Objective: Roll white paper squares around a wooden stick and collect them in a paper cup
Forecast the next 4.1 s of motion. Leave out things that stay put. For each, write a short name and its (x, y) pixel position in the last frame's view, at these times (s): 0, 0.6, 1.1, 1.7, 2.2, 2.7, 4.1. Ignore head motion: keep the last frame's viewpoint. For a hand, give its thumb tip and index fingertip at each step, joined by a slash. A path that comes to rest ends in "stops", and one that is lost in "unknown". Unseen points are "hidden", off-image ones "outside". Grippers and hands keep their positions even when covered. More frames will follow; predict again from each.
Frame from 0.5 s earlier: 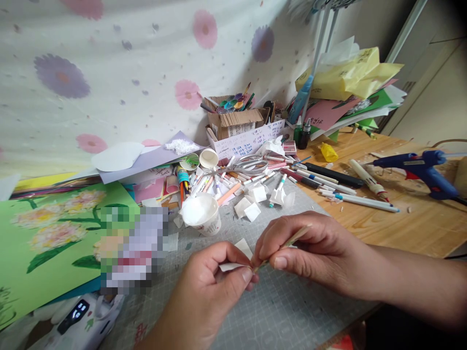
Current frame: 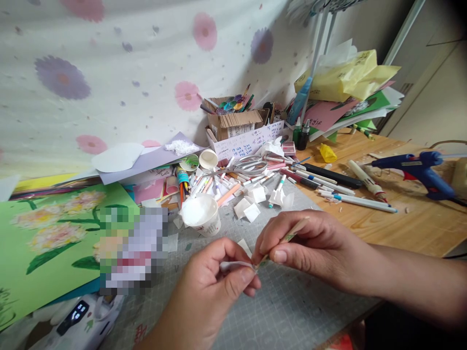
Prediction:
wooden stick with green print: (282, 242) (280, 235) (273, 228) (268, 226) (281, 198) (218, 187) (270, 237)
thin white paper square: (236, 265) (242, 263) (235, 248) (235, 245) (242, 224) hidden hidden
layered white paper squares: (244, 248) (244, 248) (244, 248) (244, 248) (244, 248) (244, 248) (243, 258)
left hand: (256, 266)/(248, 272) (229, 258)/(226, 269) (232, 273)/(230, 279) (226, 248)/(228, 261) (184, 212)/(186, 218) (167, 208)/(164, 203) (241, 256)/(234, 266)
right hand: (267, 256)/(266, 262) (270, 240)/(269, 248) (261, 233)/(258, 241) (256, 229)/(254, 240) (273, 199)/(273, 207) (209, 189)/(213, 194) (262, 239)/(266, 249)

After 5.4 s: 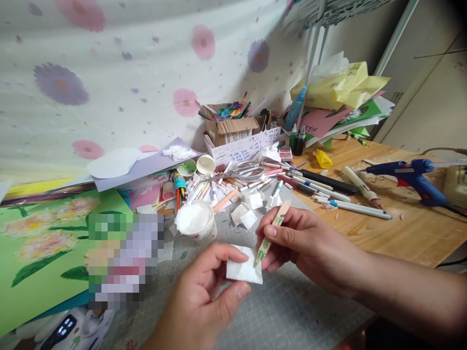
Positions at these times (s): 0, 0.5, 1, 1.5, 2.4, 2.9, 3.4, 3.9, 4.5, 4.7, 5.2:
wooden stick with green print: (271, 232) (272, 233) (290, 263) (288, 273) (281, 251) (282, 262) (279, 251) (279, 265) (278, 258) (276, 244) (272, 203)
layered white paper squares: (244, 266) (248, 268) (245, 271) (241, 277) (252, 284) (250, 287) (248, 289) (248, 286) (247, 282) (246, 275) (238, 265)
left hand: (245, 283)/(245, 264) (239, 276)/(239, 250) (235, 269)/(242, 283) (236, 268)/(236, 282) (242, 286)/(257, 295) (240, 274)/(243, 284) (240, 273)/(245, 287) (237, 271)/(240, 281) (237, 269)/(243, 284) (235, 270)/(241, 288) (229, 265)/(228, 287)
right hand: (265, 227)/(265, 232) (266, 228)/(265, 235) (268, 275)/(259, 283) (271, 292)/(263, 300) (267, 262)/(263, 266) (265, 275)/(257, 280) (266, 260)/(260, 263) (261, 278)/(252, 280) (261, 273)/(252, 276) (261, 253)/(256, 257) (265, 197)/(267, 202)

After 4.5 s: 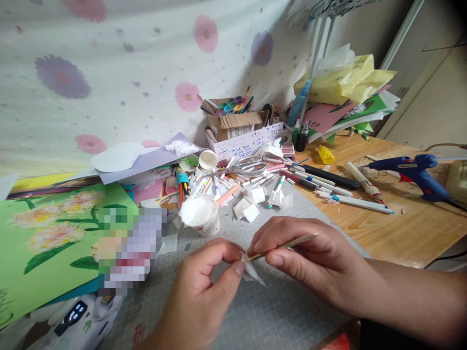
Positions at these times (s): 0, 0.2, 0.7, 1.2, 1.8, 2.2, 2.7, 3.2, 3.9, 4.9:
wooden stick with green print: (283, 246) (281, 233) (276, 195) (202, 189) (268, 236) (270, 234) (275, 239) (272, 233) (262, 230) (264, 174)
layered white paper squares: (252, 269) (251, 263) (243, 253) (246, 261) (246, 264) (251, 263) (250, 267) (252, 271) (245, 255) (237, 240)
thin white paper square: hidden hidden (253, 222) (192, 213) hidden hidden hidden hidden hidden hidden
left hand: (242, 258)/(247, 272) (240, 259)/(246, 275) (234, 254)/(234, 274) (235, 260)/(230, 275) (237, 252)/(239, 268) (245, 260)/(249, 260) (241, 260)/(240, 266) (243, 261)/(244, 269) (240, 245)/(240, 255) (228, 244)/(227, 259)
right hand: (266, 259)/(258, 262) (266, 241)/(262, 246) (269, 189)/(271, 194) (194, 191)/(197, 194) (262, 239)/(257, 245) (266, 233)/(262, 239) (259, 246)/(252, 252) (262, 236)/(260, 244) (250, 237)/(246, 242) (258, 168)/(261, 172)

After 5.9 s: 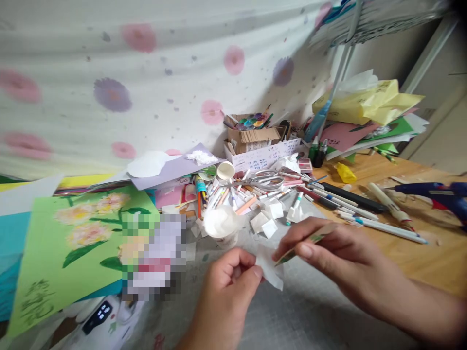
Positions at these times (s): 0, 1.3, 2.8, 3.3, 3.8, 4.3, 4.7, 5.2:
wooden stick with green print: (305, 244) (302, 248) (311, 210) (221, 198) (285, 198) (232, 203) (301, 239) (313, 238)
layered white paper squares: (269, 267) (277, 281) (256, 260) (206, 231) (210, 234) (223, 260) (269, 291) (272, 282)
thin white paper square: hidden hidden (279, 233) (220, 223) (230, 220) hidden hidden hidden
left hand: (260, 264)/(261, 276) (268, 269)/(269, 277) (245, 255)/(245, 271) (200, 224)/(201, 235) (206, 222)/(203, 234) (217, 240)/(214, 257) (271, 274)/(266, 278) (271, 269)/(270, 276)
right hand: (292, 243)/(285, 247) (291, 253)/(284, 259) (301, 210)/(299, 216) (218, 203)/(217, 206) (269, 198)/(263, 205) (224, 206)/(225, 210) (290, 230)/(288, 243) (307, 242)/(300, 246)

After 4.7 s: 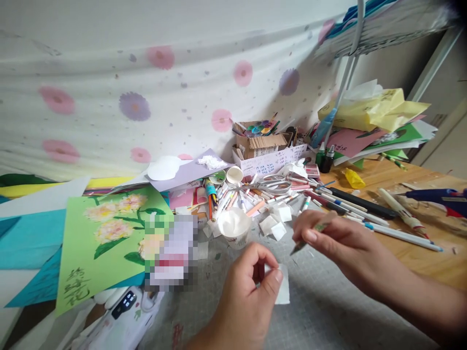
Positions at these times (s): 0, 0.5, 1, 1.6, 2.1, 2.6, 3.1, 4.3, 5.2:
wooden stick with green print: (310, 236) (322, 235) (326, 245) (327, 248) (324, 250) (324, 252) (325, 252) (330, 256) (321, 252)
layered white paper squares: (281, 285) (284, 277) (284, 277) (282, 277) (282, 280) (283, 281) (286, 278) (285, 273) (282, 275)
left hand: (282, 270)/(278, 274) (283, 264)/(282, 271) (285, 262)/(283, 270) (288, 265)/(282, 263) (277, 263)/(266, 269) (272, 267)/(267, 275) (279, 270)/(283, 279) (279, 271)/(285, 281) (279, 271)/(283, 283)
right hand: (300, 228)/(298, 241) (316, 238)/(310, 243) (315, 251)/(312, 255) (313, 255)/(314, 264) (308, 256)/(309, 265) (307, 260)/(305, 267) (309, 258)/(308, 266) (311, 263)/(301, 262) (309, 258)/(303, 266)

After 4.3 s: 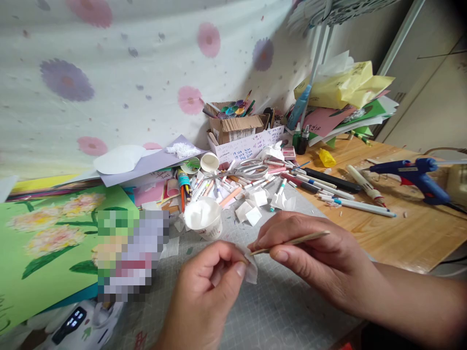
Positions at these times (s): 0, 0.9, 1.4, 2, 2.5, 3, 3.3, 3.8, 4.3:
wooden stick with green print: (290, 243) (281, 240) (288, 245) (282, 237) (282, 237) (282, 238) (280, 239) (286, 211) (259, 166)
layered white paper squares: (250, 264) (246, 267) (241, 258) (240, 256) (239, 254) (243, 256) (242, 257) (244, 245) (162, 220)
left hand: (245, 262)/(248, 274) (244, 263)/(245, 276) (238, 258)/(244, 269) (230, 260)/(241, 270) (232, 261)/(242, 272) (245, 269)/(244, 273) (242, 264)/(243, 278) (235, 251)/(234, 263) (161, 221)/(160, 228)
right hand: (270, 254)/(259, 254) (267, 248)/(262, 258) (268, 257)/(259, 258) (266, 243)/(259, 250) (265, 244)/(258, 253) (266, 244)/(262, 255) (266, 243)/(263, 253) (277, 209)/(276, 218) (243, 166)/(246, 174)

